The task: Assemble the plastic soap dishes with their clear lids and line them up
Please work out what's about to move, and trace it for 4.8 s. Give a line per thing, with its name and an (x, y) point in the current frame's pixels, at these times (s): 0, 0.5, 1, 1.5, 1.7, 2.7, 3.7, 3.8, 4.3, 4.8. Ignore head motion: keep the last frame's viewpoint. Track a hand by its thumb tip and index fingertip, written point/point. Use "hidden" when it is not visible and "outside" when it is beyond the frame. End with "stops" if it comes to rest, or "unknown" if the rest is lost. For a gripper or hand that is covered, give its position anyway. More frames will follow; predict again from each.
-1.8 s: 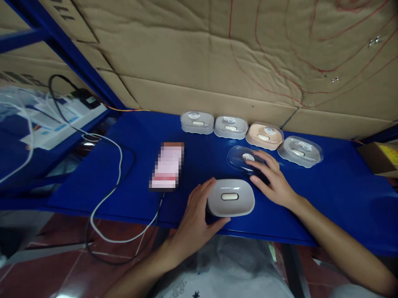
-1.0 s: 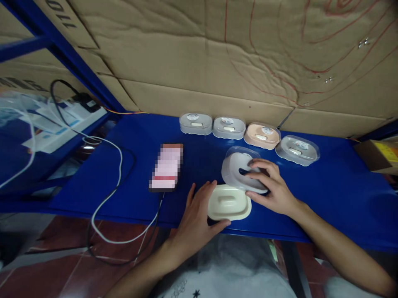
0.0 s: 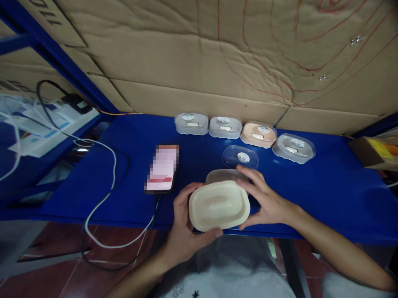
grey slotted soap dish tray: (225, 176) (242, 189) (234, 175) (214, 192) (215, 191) (216, 196) (270, 177) (283, 171) (294, 174) (294, 174)
cream soap dish base: (219, 206) (205, 199) (211, 200) (214, 192) (215, 191) hidden hidden hidden hidden hidden
clear lid with sticker: (240, 158) (240, 158) (240, 158) (240, 158) (240, 158) (218, 192) (270, 173) (284, 167) (296, 171) (296, 171)
peach slotted soap dish tray: (258, 136) (258, 136) (258, 136) (258, 136) (258, 136) (258, 136) (258, 136) (258, 136) (257, 139) (222, 193)
clear lid with sticker: (259, 132) (259, 132) (259, 132) (259, 132) (259, 132) (259, 132) (259, 132) (259, 132) (258, 136) (224, 190)
left hand: (220, 229)/(194, 188) (169, 195)/(188, 181) (189, 192)/(196, 187) (202, 191)/(207, 179) (198, 188)/(208, 181) (196, 182)/(215, 183) (205, 191)/(215, 178) (206, 192)/(217, 181) (209, 199)/(218, 189) (218, 215)/(209, 182)
right hand: (238, 227)/(234, 179) (234, 213)/(228, 178) (247, 197)/(241, 184) (231, 212)/(219, 199) (239, 187)/(234, 164) (232, 212)/(223, 189) (277, 194)/(278, 171) (282, 189)/(290, 163) (250, 155)/(256, 136) (232, 210)/(225, 182)

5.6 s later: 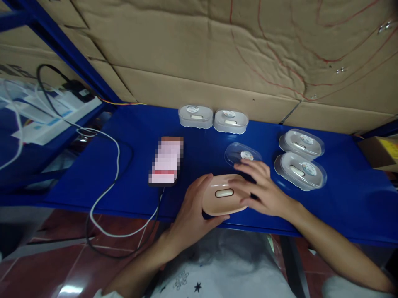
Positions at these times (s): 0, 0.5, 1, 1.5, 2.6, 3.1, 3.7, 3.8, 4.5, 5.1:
peach slotted soap dish tray: (225, 195) (232, 184) (235, 165) (238, 165) (217, 189) (221, 192) (221, 194) (221, 194) (223, 196) (224, 196)
cream soap dish base: (224, 194) (224, 206) (224, 206) (223, 210) (215, 190) (220, 191) hidden hidden hidden hidden
clear lid with sticker: (243, 156) (243, 156) (243, 156) (243, 156) (243, 156) (246, 151) (226, 188) (223, 191) stops
left hand: (225, 215)/(212, 176) (224, 219)/(210, 177) (219, 226)/(216, 189) (220, 218)/(212, 180) (201, 184)/(207, 172) (203, 185)/(213, 176) (200, 179)/(216, 179) (201, 179)/(218, 178) (200, 179)/(215, 176) (199, 179)/(213, 174)
right hand: (239, 199)/(230, 180) (240, 207)/(233, 187) (238, 181)/(233, 169) (248, 194)/(234, 179) (230, 214)/(219, 195) (244, 168)/(247, 149) (232, 213)/(227, 179) (229, 219)/(222, 186) (226, 213)/(219, 190) (231, 215)/(222, 190)

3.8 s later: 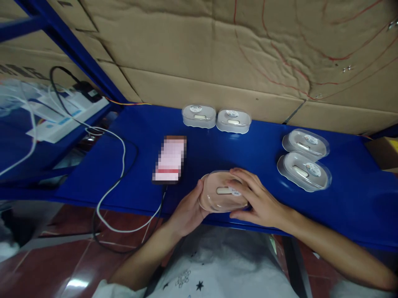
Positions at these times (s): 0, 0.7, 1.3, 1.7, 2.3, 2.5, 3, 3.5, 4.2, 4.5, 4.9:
peach slotted soap dish tray: (223, 191) (225, 193) (225, 193) (241, 169) (268, 139) (270, 136) stops
clear lid with sticker: (226, 190) (227, 191) (228, 191) (244, 166) (271, 137) (275, 133) stops
grey slotted soap dish tray: (233, 122) (233, 122) (233, 122) (233, 122) (233, 122) (233, 122) (228, 175) (230, 188) (226, 187) (235, 174) (239, 162)
cream soap dish base: hidden hidden hidden hidden hidden hidden hidden (228, 186) (224, 189) (225, 195) (231, 202)
clear lid with sticker: (234, 118) (234, 118) (234, 118) (234, 118) (234, 118) (234, 118) (228, 169) (237, 155) (237, 138) stops
left hand: (204, 178)/(220, 177) (202, 177)/(218, 175) (201, 178)/(216, 173) (200, 176)/(210, 166) (208, 181)/(218, 175) (210, 184)/(218, 177) (218, 205)/(211, 178) (225, 206)/(217, 174) (223, 205)/(215, 174) (226, 207)/(214, 172) (227, 219)/(226, 182)
right hand: (231, 218)/(224, 185) (228, 212)/(222, 189) (233, 214)/(224, 189) (243, 185)/(239, 162) (264, 150)/(268, 129) (241, 143)/(245, 119) (231, 188)/(228, 164) (239, 167)/(236, 151) (229, 211)/(222, 188) (237, 191)/(233, 178) (237, 177)/(233, 164)

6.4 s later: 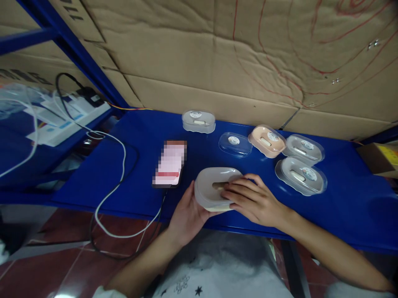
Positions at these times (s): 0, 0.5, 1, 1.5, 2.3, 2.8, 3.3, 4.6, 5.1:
grey slotted soap dish tray: (219, 188) (217, 188) (225, 193) (226, 197) (225, 191) (234, 139) (242, 135) stops
cream soap dish base: (220, 206) (217, 189) (225, 193) (226, 196) hidden hidden hidden hidden hidden
clear lid with sticker: (235, 143) (235, 143) (236, 144) (238, 171) (226, 188) (234, 136) (245, 134) stops
grey slotted soap dish tray: (198, 123) (198, 123) (198, 123) (198, 123) (198, 123) (198, 123) (199, 130) (233, 200) (238, 202)
clear lid with sticker: (198, 118) (198, 118) (198, 118) (198, 118) (198, 118) (198, 118) (199, 126) (235, 196) (246, 168)
left hand: (196, 180)/(213, 179) (195, 182)/(210, 177) (210, 191)/(215, 178) (205, 186)/(216, 184) (205, 183)/(215, 177) (206, 189)/(213, 175) (210, 200)/(214, 183) (225, 214)/(213, 177) (230, 221)/(225, 181)
right hand: (231, 207)/(221, 195) (226, 209)/(216, 195) (237, 168)/(236, 147) (238, 189)/(235, 162) (228, 210)/(222, 180) (233, 152)/(229, 129) (202, 147)/(196, 131) (238, 222)/(228, 191) (244, 183)/(242, 161)

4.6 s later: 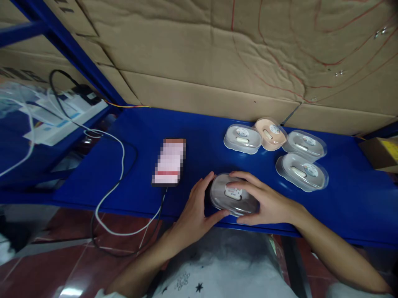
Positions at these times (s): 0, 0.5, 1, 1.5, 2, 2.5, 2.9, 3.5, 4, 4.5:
grey slotted soap dish tray: (233, 197) (237, 200) (229, 192) (237, 173) (239, 172) (241, 172) (245, 164) (219, 189) (223, 192) (224, 194)
cream soap dish base: hidden (236, 199) (228, 194) (231, 205) (230, 215) (229, 217) (221, 209) (217, 191) (222, 192) (224, 193)
clear lid with sticker: (234, 193) (246, 164) (259, 156) (259, 156) (259, 156) (259, 156) (259, 156) (259, 156) (254, 161) (229, 187)
left hand: (225, 211)/(213, 174) (230, 218)/(224, 178) (225, 212)/(215, 176) (229, 224)/(227, 184) (226, 243)/(220, 196) (216, 216)/(224, 188) (201, 200)/(208, 193) (202, 185)/(210, 176) (204, 187)/(212, 179) (204, 182)/(218, 182)
right hand: (238, 219)/(228, 189) (244, 180)/(242, 158) (234, 226)/(225, 195) (238, 190)/(236, 178) (247, 197)/(234, 178) (254, 192)/(238, 173) (249, 181)/(243, 169) (231, 210)/(219, 202) (249, 173)/(251, 154) (238, 209)/(230, 179)

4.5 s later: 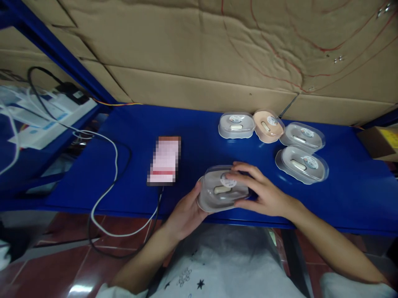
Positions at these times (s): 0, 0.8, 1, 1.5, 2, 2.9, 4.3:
grey slotted soap dish tray: (236, 127) (236, 127) (236, 127) (236, 127) (236, 127) (226, 197) (222, 197)
clear lid with sticker: (236, 123) (236, 123) (236, 123) (236, 123) (237, 121) (230, 192) (239, 147)
grey slotted soap dish tray: (221, 191) (221, 190) (220, 190) (228, 168) (211, 129) stops
clear lid with sticker: (226, 184) (223, 187) (221, 187) (229, 164) (211, 125) stops
left hand: (201, 180)/(215, 179) (198, 178)/(215, 178) (197, 177)/(213, 178) (191, 181)/(196, 165) (213, 203)/(206, 177) (223, 220)/(207, 167) (219, 220)/(203, 173)
right hand: (236, 205)/(227, 176) (231, 211)/(222, 184) (229, 212)/(220, 185) (233, 185)/(228, 161) (240, 139)/(238, 120) (238, 222)/(223, 179) (230, 227)/(214, 180)

